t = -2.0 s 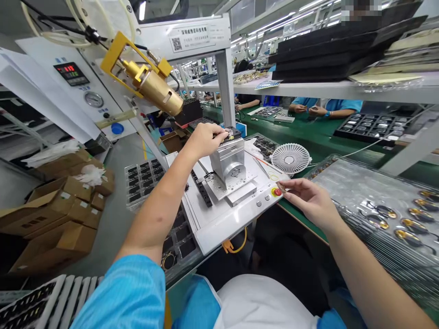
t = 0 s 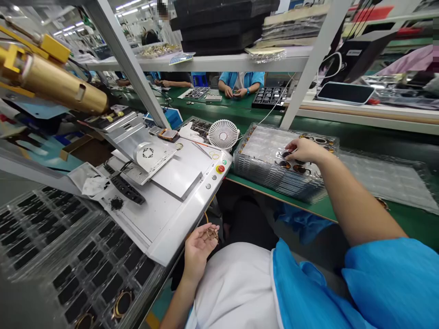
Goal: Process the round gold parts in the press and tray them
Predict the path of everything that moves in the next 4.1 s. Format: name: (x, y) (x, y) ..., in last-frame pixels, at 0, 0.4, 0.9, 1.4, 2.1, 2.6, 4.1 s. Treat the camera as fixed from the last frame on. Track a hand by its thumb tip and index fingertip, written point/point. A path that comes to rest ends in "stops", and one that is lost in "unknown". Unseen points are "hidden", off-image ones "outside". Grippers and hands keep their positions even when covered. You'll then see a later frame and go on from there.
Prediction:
gold watch case ring: (212, 234) (218, 243) (210, 249) (203, 245) (220, 248) (224, 248) (204, 242)
round black watch display: (285, 154) (226, 212) (201, 221) (195, 224) (204, 220) (209, 215) (201, 241)
left hand: (215, 238)/(210, 226) (215, 254)/(219, 221) (210, 262)/(204, 219) (203, 254)/(201, 220) (230, 259)/(206, 222) (235, 263)/(220, 232) (213, 253)/(197, 232)
right hand: (285, 158)/(287, 152) (234, 208)/(235, 213) (210, 217)/(206, 218) (200, 189)/(208, 188) (203, 219)/(204, 219) (209, 219)/(213, 216) (205, 244)/(210, 231)

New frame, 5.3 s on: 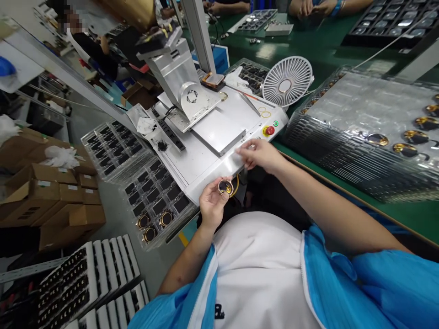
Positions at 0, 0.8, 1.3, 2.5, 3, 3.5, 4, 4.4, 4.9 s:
gold watch case ring: (160, 38) (160, 38) (160, 38) (160, 38) (160, 38) (160, 38) (157, 13) (236, 61) (280, 136)
gold watch case ring: (165, 218) (165, 218) (165, 218) (165, 218) (166, 219) (160, 221) (115, 176) (183, 38) (179, 35)
left hand: (228, 195)/(222, 180) (242, 199)/(218, 174) (242, 199)/(221, 176) (222, 210)/(221, 203) (175, 228)/(173, 218) (167, 219)/(164, 231) (132, 177)/(132, 191) (190, 33)/(174, 42) (195, 68)/(186, 52)
right hand: (228, 155)/(241, 153) (230, 194)/(242, 193) (234, 190)/(242, 191) unknown

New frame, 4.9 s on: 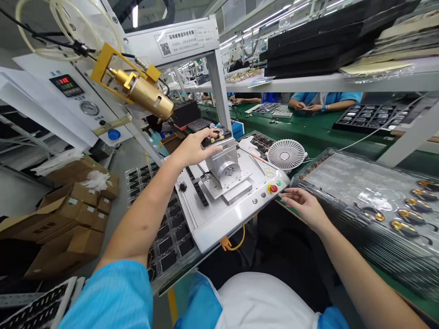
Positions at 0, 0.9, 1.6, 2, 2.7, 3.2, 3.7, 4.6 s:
gold watch case ring: (281, 196) (256, 235) (244, 242) (248, 246) (244, 256) (240, 252) (236, 256) (248, 261)
round black watch display: (371, 213) (371, 213) (371, 204) (349, 210) (250, 224) (248, 228) (240, 236) (242, 228)
left hand: (221, 149)/(217, 138) (248, 245)/(247, 228) (249, 248)/(245, 233) (250, 254)/(249, 238) (243, 268)/(246, 228) (239, 258)/(243, 230) (233, 264)/(242, 238) (256, 277)/(240, 231)
right hand: (281, 198)/(283, 192) (255, 250)/(255, 219) (369, 208)/(372, 198) (335, 205)/(345, 210) (253, 224)/(248, 219) (253, 229)/(251, 236) (245, 239)/(246, 245) (241, 227)/(241, 228)

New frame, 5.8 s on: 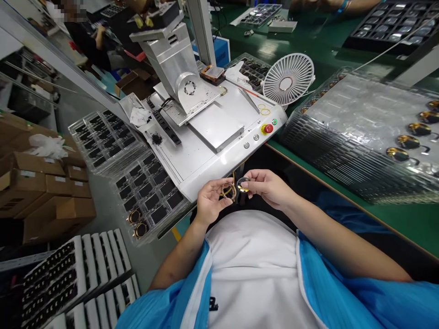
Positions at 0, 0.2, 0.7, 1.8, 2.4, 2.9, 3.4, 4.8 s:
gold watch case ring: (228, 191) (229, 192) (231, 197) (232, 196) (216, 187) (223, 189) (224, 188) hidden
round black watch display: (243, 186) (237, 193) (231, 196) (232, 196) (216, 187) (223, 189) (224, 188) hidden
left hand: (233, 203)/(226, 182) (234, 204)/(225, 182) (235, 210)/(226, 187) (237, 207)/(226, 187) (218, 193)/(215, 180) (232, 198)/(210, 173) (234, 196)/(215, 173) (168, 206)/(161, 194)
right hand: (239, 187)/(244, 186) (232, 196)/(242, 192) (230, 198)/(239, 188) (225, 197)/(240, 196) (234, 138)/(243, 143) (233, 143)/(244, 149) (224, 186)/(234, 189) unknown

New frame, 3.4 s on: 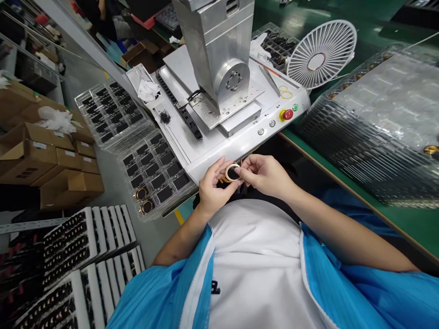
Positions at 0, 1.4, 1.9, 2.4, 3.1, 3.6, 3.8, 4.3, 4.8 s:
gold watch case ring: outside outside outside outside hidden (324, 121) (307, 135) (282, 130) (282, 146)
gold watch case ring: (141, 194) (141, 194) (140, 195) (120, 192) outside outside outside hidden hidden
left hand: (242, 182)/(225, 156) (173, 186)/(167, 174) (154, 201)/(148, 193) (128, 192)/(127, 207) outside outside (219, 25)/outside (215, 45)/outside (255, 181)/(254, 169)

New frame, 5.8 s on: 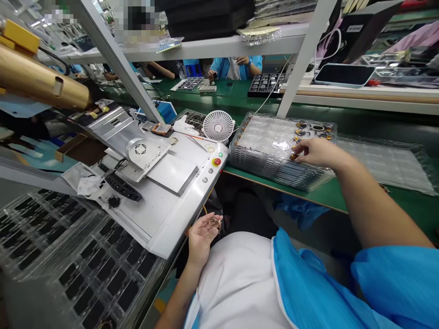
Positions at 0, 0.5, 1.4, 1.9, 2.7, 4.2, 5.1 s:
gold watch case ring: (214, 224) (216, 227) (210, 244) (213, 250) (213, 252) (221, 238) (213, 235)
round black watch display: (296, 156) (297, 155) (203, 211) (207, 213) (208, 222) (202, 204) (204, 215)
left hand: (216, 229)/(213, 215) (217, 232)/(213, 219) (212, 265)/(204, 214) (215, 272)/(209, 219) (217, 276)/(209, 219) (235, 251)/(214, 211) (223, 242)/(210, 215)
right hand: (296, 161)/(294, 156) (299, 159)/(297, 156) (207, 210)/(201, 202) (208, 212)/(207, 205) (214, 217)/(202, 220) (202, 210)/(200, 203) (202, 216)/(207, 213)

